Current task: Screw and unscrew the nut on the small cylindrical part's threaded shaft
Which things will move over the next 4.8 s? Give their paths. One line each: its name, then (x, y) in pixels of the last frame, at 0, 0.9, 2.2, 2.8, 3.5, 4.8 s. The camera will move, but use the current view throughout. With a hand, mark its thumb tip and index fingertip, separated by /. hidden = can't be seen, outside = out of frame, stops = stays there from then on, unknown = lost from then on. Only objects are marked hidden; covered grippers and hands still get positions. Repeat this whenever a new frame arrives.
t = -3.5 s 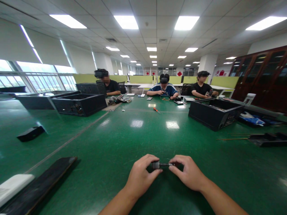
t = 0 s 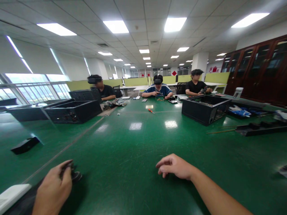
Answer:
small metal cylindrical part with threaded shaft: (76, 176) (75, 175) (154, 166) (154, 166) (153, 167) (150, 163)
left hand: (68, 165)/(70, 162) (79, 172)/(76, 172) (155, 170)/(158, 163) (155, 171)/(157, 162) (154, 170)/(156, 162) (152, 167)/(154, 160)
right hand: (159, 170)/(156, 169) (160, 174)/(156, 170) (161, 169)/(158, 167) (160, 169)/(159, 168) (161, 169)/(160, 168) (163, 166)/(162, 165)

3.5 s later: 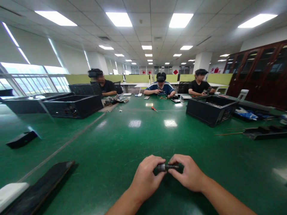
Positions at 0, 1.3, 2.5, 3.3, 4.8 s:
small dark ribbed nut: (172, 167) (173, 163) (173, 163) (175, 164) (172, 159)
left hand: (164, 171)/(166, 163) (161, 168)/(163, 160) (161, 167)/(164, 160) (162, 168)/(165, 161) (113, 140)/(103, 132)
right hand: (171, 170)/(170, 169) (173, 168)/(172, 167) (173, 168)/(172, 166) (174, 169)/(173, 168) (172, 163)/(171, 165)

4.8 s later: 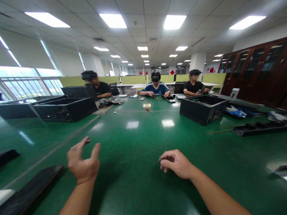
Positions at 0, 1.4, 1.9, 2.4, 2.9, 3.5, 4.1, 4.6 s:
small metal cylindrical part with threaded shaft: hidden (82, 168) (113, 168) (150, 168) (150, 168) (149, 167) stops
small dark ribbed nut: (160, 159) hidden hidden (163, 164) (162, 167) (160, 165) stops
left hand: (101, 144)/(91, 136) (80, 160)/(76, 158) unknown
right hand: (160, 164)/(160, 165) (159, 166)/(155, 164) (159, 168)/(155, 168) (159, 173)/(154, 154) (156, 171)/(155, 170) (157, 169)/(156, 169) stops

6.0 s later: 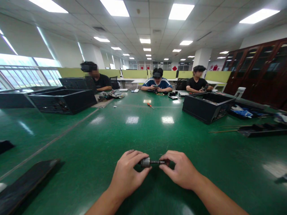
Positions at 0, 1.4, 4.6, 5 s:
right hand: (162, 166)/(160, 164) (164, 164)/(161, 162) (154, 181)/(151, 171) (157, 175)/(155, 153)

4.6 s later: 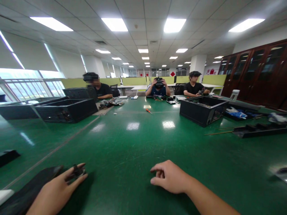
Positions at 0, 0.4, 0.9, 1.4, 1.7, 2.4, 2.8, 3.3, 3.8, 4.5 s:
small metal cylindrical part with threaded shaft: hidden (142, 166) (146, 172) (146, 173) (145, 174) (145, 174) (145, 174) (145, 174) (144, 172) (142, 171)
small dark ribbed nut: hidden (158, 165) (157, 171) (157, 172) (157, 173) (157, 172) (157, 172) (157, 172) (157, 171) (159, 169)
right hand: (151, 183)/(149, 174) (154, 178)/(152, 157) (155, 178)/(151, 173) (151, 176)/(150, 177) (152, 177)/(150, 176) (153, 177)/(151, 176) (154, 177)/(152, 177) (155, 177)/(153, 176) (156, 175)/(154, 175) (158, 173)/(156, 172)

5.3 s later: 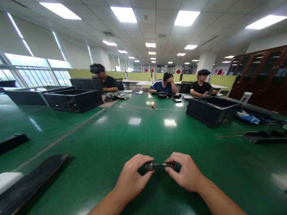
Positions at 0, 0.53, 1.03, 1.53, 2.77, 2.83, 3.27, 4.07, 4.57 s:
small metal cylindrical part with threaded shaft: (149, 166) (148, 166) (99, 139) (84, 161) hidden hidden hidden (136, 154) (151, 161)
small dark ribbed nut: (169, 165) (169, 164) (171, 160) (168, 163) hidden hidden hidden hidden (165, 160)
left hand: (151, 169)/(154, 162) (150, 168)/(154, 160) (110, 138)/(105, 132) (88, 156)/(75, 140) unknown
right hand: (168, 169)/(166, 168) (169, 169)/(167, 166) (169, 165)/(167, 163) (165, 167)/(163, 165) (160, 187)/(152, 173) (161, 187)/(152, 173) (161, 196)/(152, 172) (164, 167)/(163, 146) (159, 166)/(157, 150)

